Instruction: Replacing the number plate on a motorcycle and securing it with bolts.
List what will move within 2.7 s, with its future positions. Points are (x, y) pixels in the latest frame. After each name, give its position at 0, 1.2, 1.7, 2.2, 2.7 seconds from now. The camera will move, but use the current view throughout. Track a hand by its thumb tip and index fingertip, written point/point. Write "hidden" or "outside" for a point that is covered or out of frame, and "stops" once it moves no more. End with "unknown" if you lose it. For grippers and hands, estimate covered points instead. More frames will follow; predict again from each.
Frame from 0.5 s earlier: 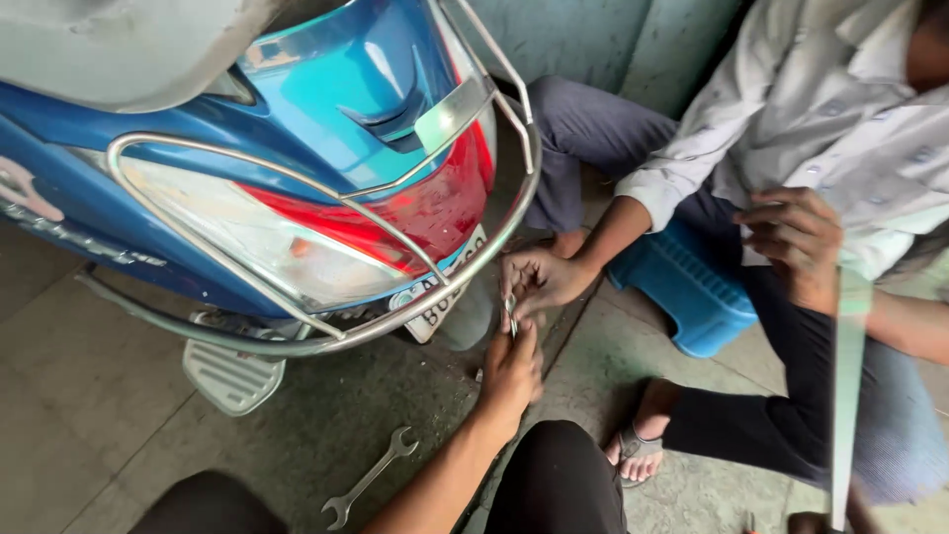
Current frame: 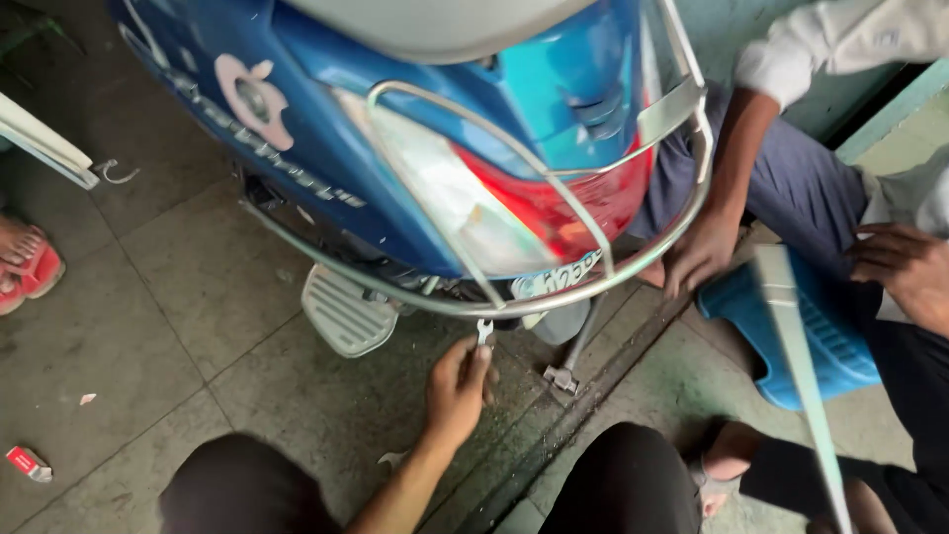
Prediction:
small silver spanner: (483, 341) (482, 326) (486, 333) (507, 326) (506, 319)
left hand: (490, 350)/(497, 350) (491, 320)/(493, 319) (497, 318)/(501, 298) (517, 317)/(521, 295) (514, 314)/(516, 290)
right hand: (869, 268)/(857, 255) (947, 376)/(915, 330) (923, 304)/(907, 301) (835, 282)/(815, 274) (814, 283)/(807, 283)

